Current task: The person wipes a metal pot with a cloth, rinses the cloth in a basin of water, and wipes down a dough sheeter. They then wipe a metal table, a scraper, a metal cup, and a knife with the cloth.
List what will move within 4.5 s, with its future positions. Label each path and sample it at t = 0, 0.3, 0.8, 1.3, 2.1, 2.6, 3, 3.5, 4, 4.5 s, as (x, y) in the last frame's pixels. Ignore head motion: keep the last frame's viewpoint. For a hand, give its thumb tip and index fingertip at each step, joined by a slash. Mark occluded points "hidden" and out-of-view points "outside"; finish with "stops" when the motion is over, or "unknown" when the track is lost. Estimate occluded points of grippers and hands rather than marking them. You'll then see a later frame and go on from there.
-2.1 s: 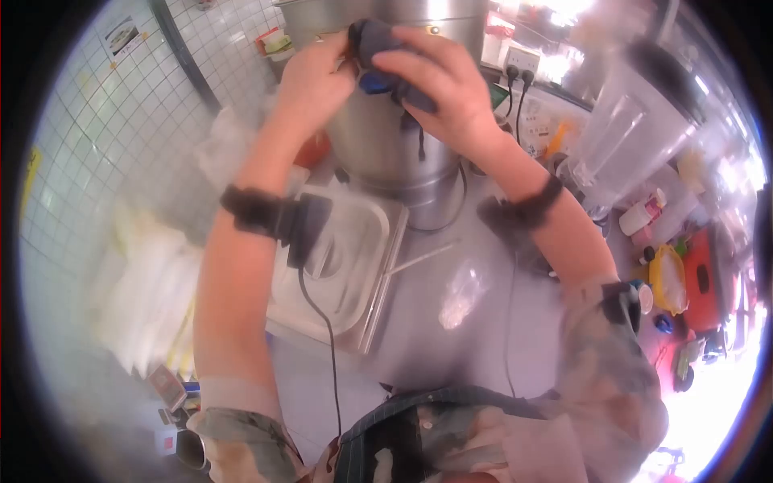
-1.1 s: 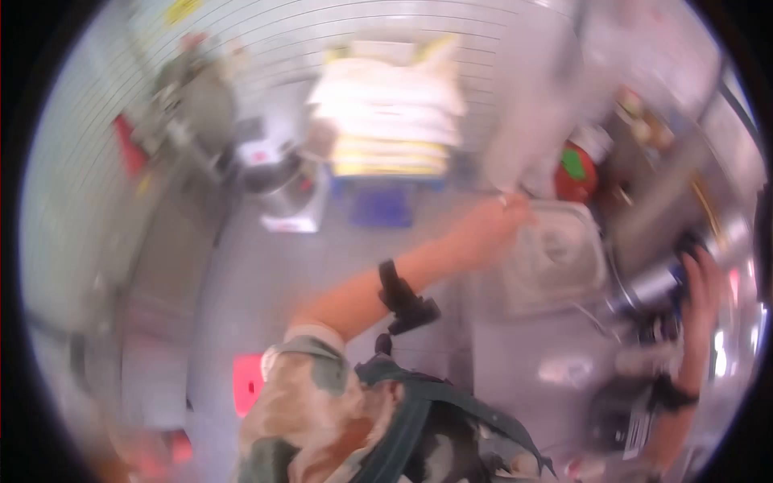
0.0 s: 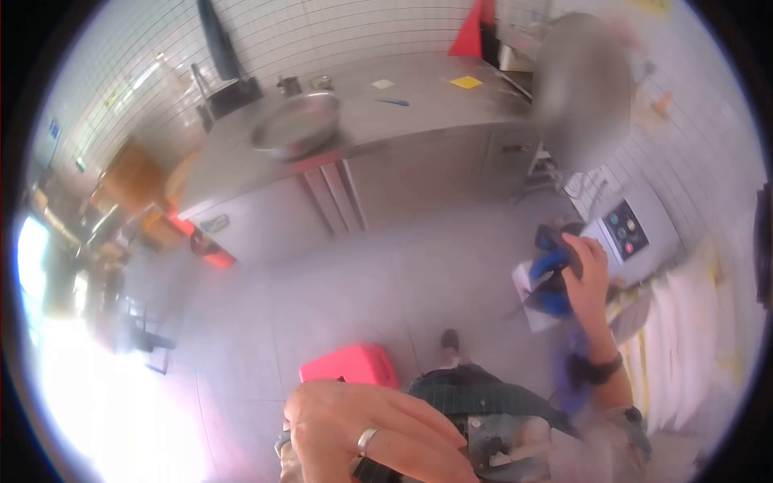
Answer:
blue and dark gray cloth: (554, 270) (447, 149) (285, 103) (299, 142) (303, 145) (273, 127) (301, 139) (293, 152) (271, 121) (294, 135)
left hand: outside (404, 241)/(421, 206) (287, 133)/(292, 129) (279, 133)/(280, 132) (285, 152)/(283, 152) (288, 140)/(296, 138) (296, 135)/(303, 137) (281, 140)/(284, 149) (285, 128)/(293, 129) (291, 134)/(296, 132)
right hand: (575, 267)/(572, 238) (457, 136)/(448, 112) (284, 90)/(274, 75) (316, 139)/(313, 134) (320, 145)/(319, 133) (269, 117)/(272, 118) (299, 123)/(303, 125) (309, 153)/(304, 142) (269, 122)/(267, 117) (291, 121)/(295, 122)

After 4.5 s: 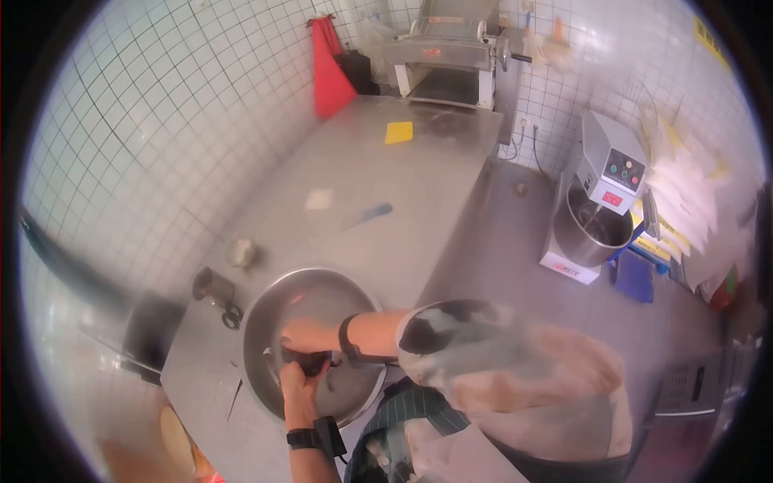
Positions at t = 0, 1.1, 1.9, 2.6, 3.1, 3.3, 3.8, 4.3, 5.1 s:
blue and dark gray cloth: (308, 359) (331, 350) (331, 372) (306, 357) (322, 372) (328, 383) (323, 371) (263, 334) (301, 360)
left hand: (302, 360)/(300, 349) (298, 401)/(293, 381) (302, 371)/(304, 359) (294, 345)/(301, 339) (305, 378)/(296, 377) (316, 384)/(302, 378) (283, 362)/(286, 361) (270, 356)/(293, 336) (278, 354)/(291, 338)
right hand: (289, 347)/(289, 341) (319, 289)/(318, 286) (322, 357)/(308, 354) (281, 354)/(287, 343) (330, 359)/(321, 337) (352, 368)/(327, 357) (322, 342)/(311, 340) (250, 325)/(246, 312) (274, 330)/(270, 333)

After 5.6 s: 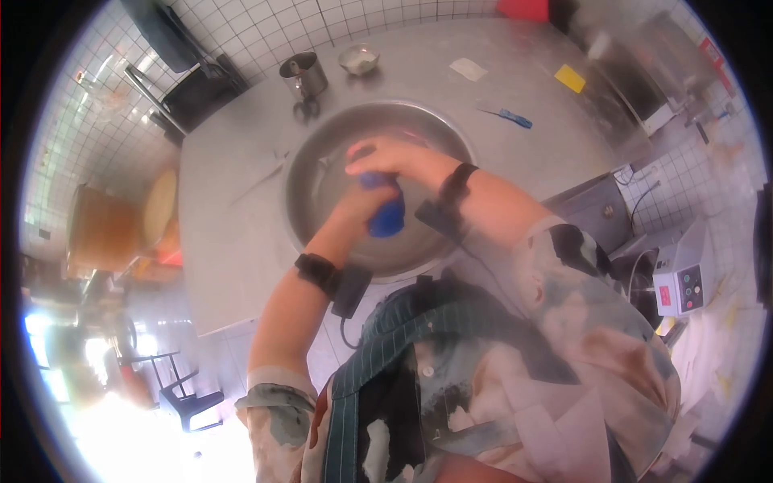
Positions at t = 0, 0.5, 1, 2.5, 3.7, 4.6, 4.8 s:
blue and dark gray cloth: (382, 203) (380, 175) (386, 173) (370, 170) (692, 171) (701, 107) (702, 104)
left hand: (396, 188)/(394, 181) (365, 177)/(392, 179) (367, 166)/(365, 155) (343, 156)/(361, 163) (670, 145)/(667, 145) (616, 128)/(615, 130) (612, 129)/(609, 131)
right hand: (349, 172)/(352, 159) (344, 151)/(347, 136) (388, 132)/(386, 135) (392, 152)/(382, 128) (707, 174)/(703, 167) (707, 105)/(706, 106) (709, 104)/(710, 104)

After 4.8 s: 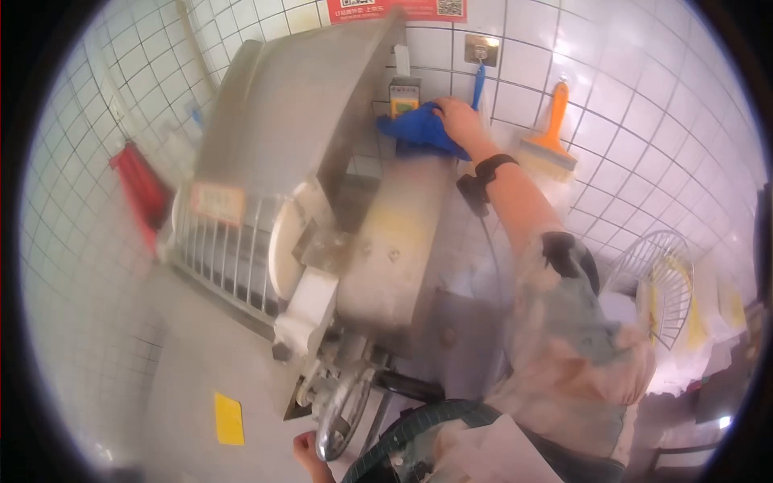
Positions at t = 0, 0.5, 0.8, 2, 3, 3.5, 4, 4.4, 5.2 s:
blue and dark gray cloth: (419, 129) (386, 204) (342, 355) (383, 236) (411, 116) (341, 199) (383, 53) (324, 197) (277, 240)
left hand: (310, 434)/(311, 435) (309, 430)/(311, 431) (310, 430)/(311, 431) (320, 418)/(318, 416) (305, 442)/(306, 442) (291, 428)/(291, 428) (293, 430)/(295, 430) (296, 452)/(296, 451) (289, 458)/(290, 457)
right hand: (432, 109)/(435, 103) (398, 195)/(397, 176) (387, 331)/(380, 312) (402, 263)/(394, 252) (413, 66)/(420, 55) (344, 209)/(337, 173) (368, 2)/outside (313, 152)/(302, 142) (259, 218)/(262, 208)

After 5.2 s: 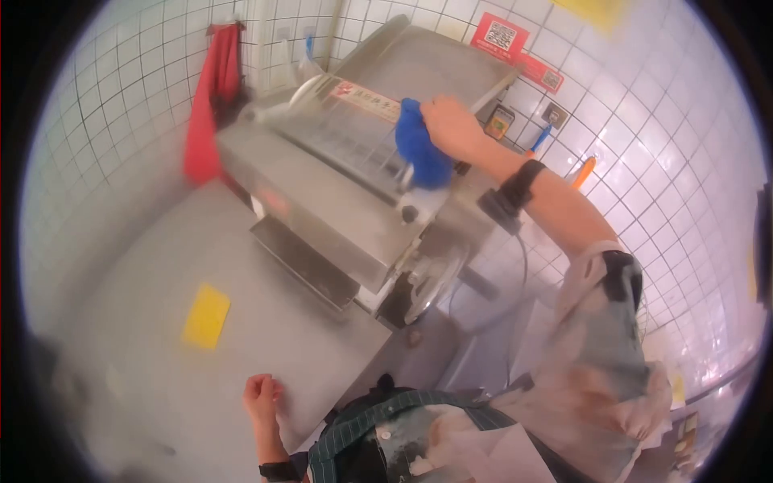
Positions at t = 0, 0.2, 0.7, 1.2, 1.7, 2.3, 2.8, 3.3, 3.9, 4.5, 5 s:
blue and dark gray cloth: (420, 147) (378, 174) (313, 93) (275, 139) (215, 142) (290, 213) (358, 246) (395, 264) (440, 172) (414, 226) (268, 295)
left hand: (268, 378)/(269, 378) (263, 369)/(265, 369) (242, 351)/(245, 352) (238, 347)/(242, 346) (226, 344)/(229, 342) (245, 352)/(250, 349) (279, 358)/(283, 357) (325, 372)/(327, 370) (302, 450)/(303, 447) (382, 349)/(380, 348) (293, 344)/(293, 339)
right hand: (422, 126)/(423, 122) (378, 169)/(380, 165) (334, 59)/(344, 53) (280, 140)/(290, 127) (232, 160)/(229, 137) (348, 226)/(302, 222) (412, 239)/(361, 233) (447, 240)/(407, 245) (464, 178)/(445, 168) (449, 211)/(424, 194) (319, 287)/(293, 289)

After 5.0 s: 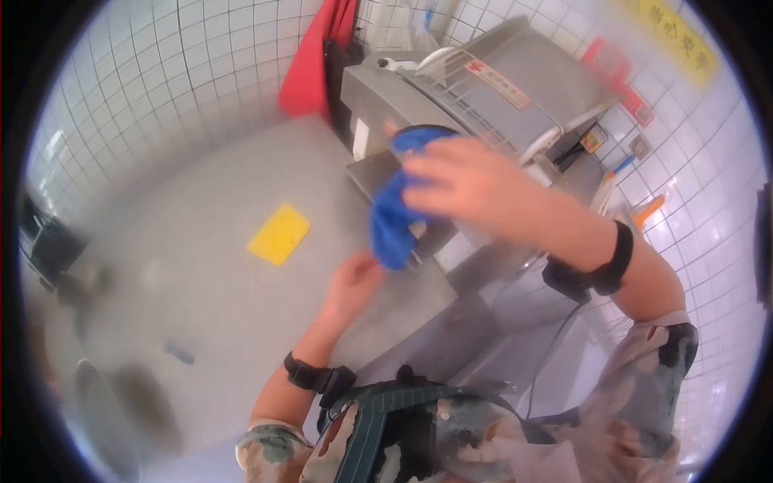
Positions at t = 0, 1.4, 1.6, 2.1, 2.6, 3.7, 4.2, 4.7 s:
blue and dark gray cloth: (402, 199) (481, 272) (515, 222) (561, 199) (570, 230) (484, 293) (588, 219) (509, 278)
left hand: (378, 269)/(378, 265) (324, 294)/(328, 296) (338, 302)/(342, 303) (373, 307)/(374, 307) (505, 282)/(503, 269) (497, 277)/(492, 272) (488, 274)/(488, 267) (483, 270)/(480, 266)
right hand: (453, 206)/(430, 200) (508, 261)/(501, 260) (587, 219)/(563, 199) (558, 227)/(562, 205) (563, 258)/(571, 236) (488, 309)/(485, 307) (582, 232)/(597, 221) (506, 266)/(499, 270)

